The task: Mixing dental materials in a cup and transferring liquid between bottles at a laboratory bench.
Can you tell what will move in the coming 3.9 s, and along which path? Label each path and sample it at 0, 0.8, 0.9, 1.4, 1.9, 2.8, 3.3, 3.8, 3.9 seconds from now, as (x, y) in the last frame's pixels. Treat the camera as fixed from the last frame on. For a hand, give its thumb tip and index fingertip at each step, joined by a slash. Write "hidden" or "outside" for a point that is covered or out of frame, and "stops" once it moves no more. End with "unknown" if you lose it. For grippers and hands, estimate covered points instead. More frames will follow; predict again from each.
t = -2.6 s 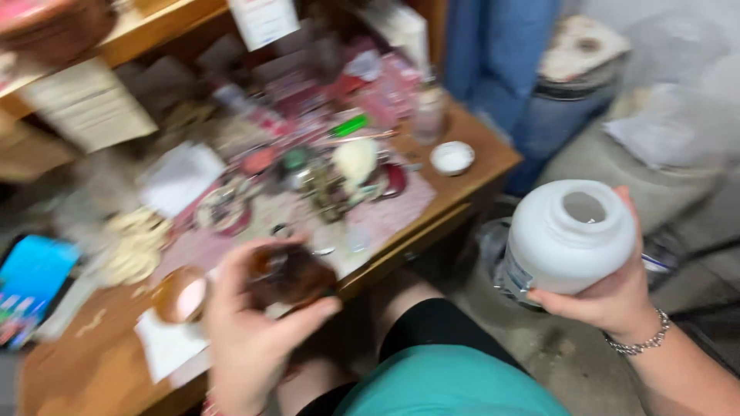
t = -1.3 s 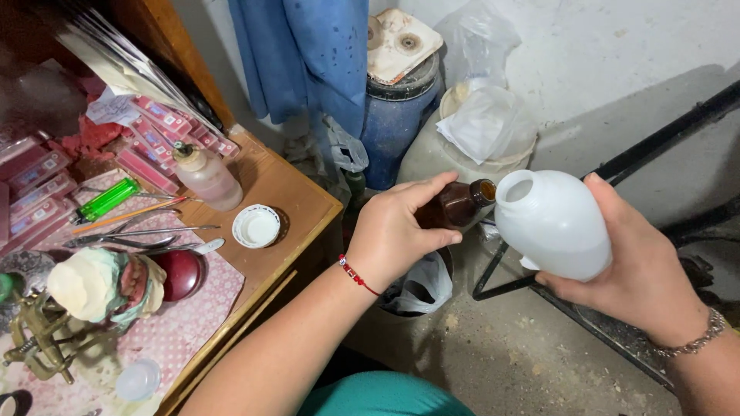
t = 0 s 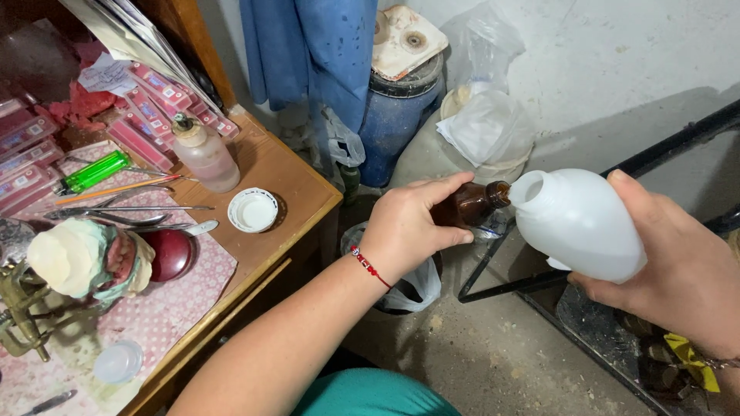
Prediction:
small brown glass bottle: (469, 205) (470, 202) (470, 202) (468, 202) (467, 201) (467, 200) (467, 200) (487, 180) (491, 175)
left hand: (468, 239)/(471, 176) (470, 236)/(472, 174) (470, 237)/(472, 174) (468, 237)/(470, 174) (467, 236)/(469, 173) (467, 236)/(468, 171) (468, 235)/(468, 172) (493, 219)/(490, 152) (496, 214)/(492, 149)
right hand: (582, 286)/(614, 176) (585, 282)/(612, 172) (584, 282)/(611, 174) (587, 280)/(612, 172) (587, 279)/(614, 168) (588, 276)/(616, 165) (588, 276)/(617, 166) (542, 270)/(612, 174) (543, 268)/(618, 184)

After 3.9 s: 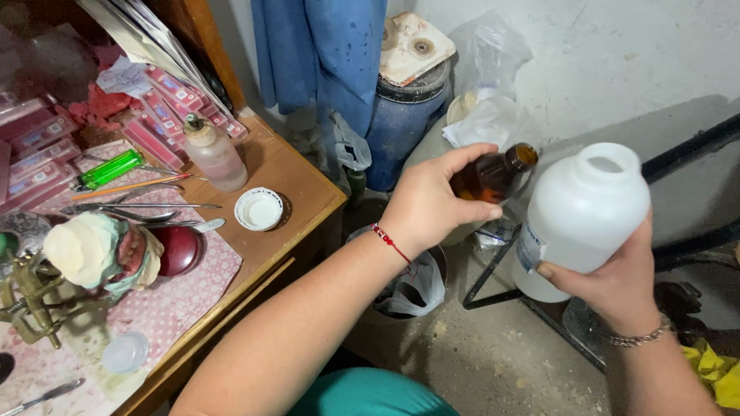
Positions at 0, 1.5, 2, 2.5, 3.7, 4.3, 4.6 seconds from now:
large white plastic bottle: (582, 220) hidden hidden (366, 256) (238, 384) (226, 409) outside
small brown glass bottle: (493, 176) outside outside outside outside stops
translucent plastic stopper: (125, 352) (125, 352) (125, 352) (125, 352) outside hidden hidden
left hand: (498, 215)/(495, 151) outside outside outside outside outside outside

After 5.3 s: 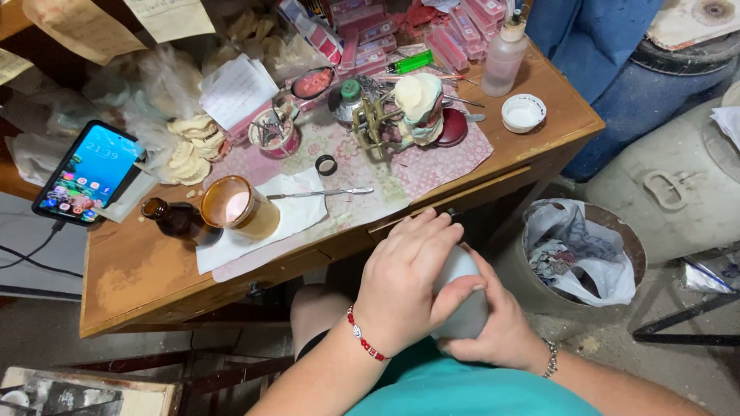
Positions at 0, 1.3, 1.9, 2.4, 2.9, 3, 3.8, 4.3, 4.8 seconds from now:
large white plastic bottle: (462, 298) (460, 267) (472, 250) (400, 246) (364, 284) (358, 301) outside outside hidden
translucent plastic stopper: hidden hidden (479, 204) (382, 190) (358, 219) (360, 234) hidden hidden hidden
white screw cap: (524, 112) (524, 112) (524, 112) (524, 112) (421, 213) (388, 251) outside hidden hidden
left hand: (480, 280)/(458, 230) (478, 283)/(460, 203) (478, 319)/(409, 197) (433, 307)/(375, 232) (401, 347)/(311, 274) (396, 364)/(305, 294) outside/(48, 403) outside unknown
right hand: (444, 344)/(469, 248) (450, 317)/(475, 231) (467, 316)/(503, 212) (485, 164)/(552, 92) (434, 227)/(396, 172) (413, 263)/(347, 196) outside unknown

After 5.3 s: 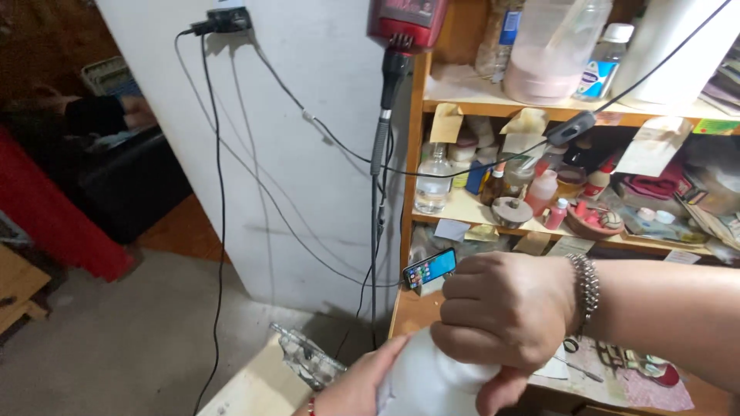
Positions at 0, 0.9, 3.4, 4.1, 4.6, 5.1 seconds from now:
large white plastic bottle: (434, 379) (535, 132) hidden hidden hidden hidden
thin metal spatula: (578, 364) (578, 364) (578, 364) (564, 354) (624, 403) outside
left hand: outside/(423, 330) (529, 246)/(480, 147) outside (492, 389)/(493, 379) (594, 414)/(586, 404) outside
right hand: (485, 414)/(445, 335) (506, 195)/(521, 119) (659, 319)/(653, 303) (575, 380)/(569, 366) (629, 415)/(625, 409) outside

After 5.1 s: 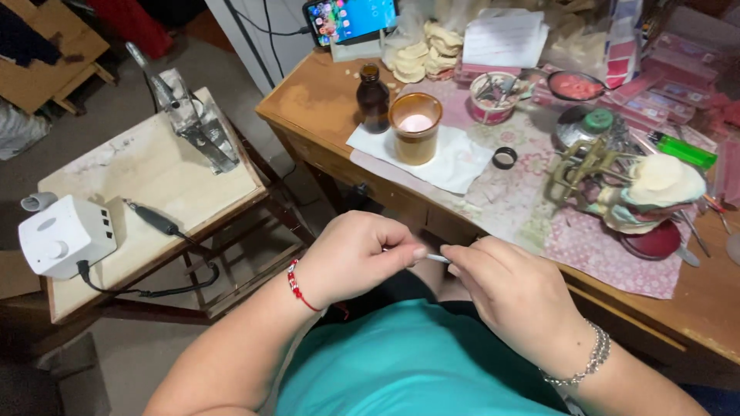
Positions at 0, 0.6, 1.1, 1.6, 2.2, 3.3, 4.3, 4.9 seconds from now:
small brown glass bottle: (372, 101) (372, 101) (372, 101) (369, 101) (365, 90) (380, 70) stops
thin metal spatula: (437, 258) (450, 197) (430, 166) (514, 126) (474, 25) (453, 51) (439, 63) (438, 63)
left hand: (424, 252)/(403, 266) (235, 216)/(249, 217) (280, 174)/(286, 140) (375, 127)/(372, 77) (372, 116)/(367, 69) (370, 88)/(376, 44) (366, 78)/(376, 39) (366, 76)/(377, 39)
right hand: (455, 264)/(448, 251) (456, 211)/(457, 200) (430, 180)/(413, 183) (466, 141)/(491, 105) (451, 12)/(455, 29) (424, 38)/(431, 45) (417, 41)/(429, 46) (416, 45)/(432, 52)

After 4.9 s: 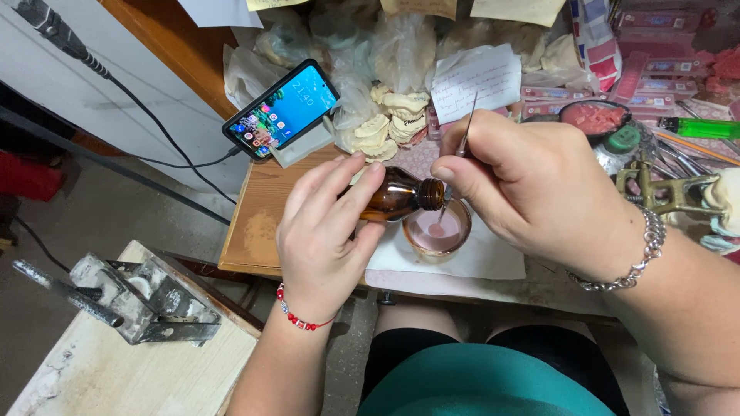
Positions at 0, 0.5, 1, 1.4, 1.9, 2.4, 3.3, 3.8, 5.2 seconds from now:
small brown glass bottle: (397, 194) (396, 194) (396, 194) (398, 194) (397, 194) (399, 194) (400, 194) (365, 183) (342, 181)
thin metal spatula: (458, 158) (457, 159) (458, 159) (459, 159) (459, 159) (460, 157) (459, 156) (459, 152) (481, 137)
left hand: (372, 207)/(378, 170) (370, 208)/(377, 170) (369, 208)/(378, 170) (368, 208)/(378, 169) (369, 206)/(378, 170) (368, 207)/(379, 168) (373, 207)/(380, 168) (385, 212)/(354, 158) (325, 229)/(298, 209)
right hand: (445, 167)/(467, 165) (445, 167)/(461, 164) (442, 170)/(464, 168) (443, 169)/(463, 167) (443, 167)/(463, 167) (445, 166)/(464, 164) (444, 166)/(465, 165) (448, 161)/(457, 153) (468, 147)/(465, 143)

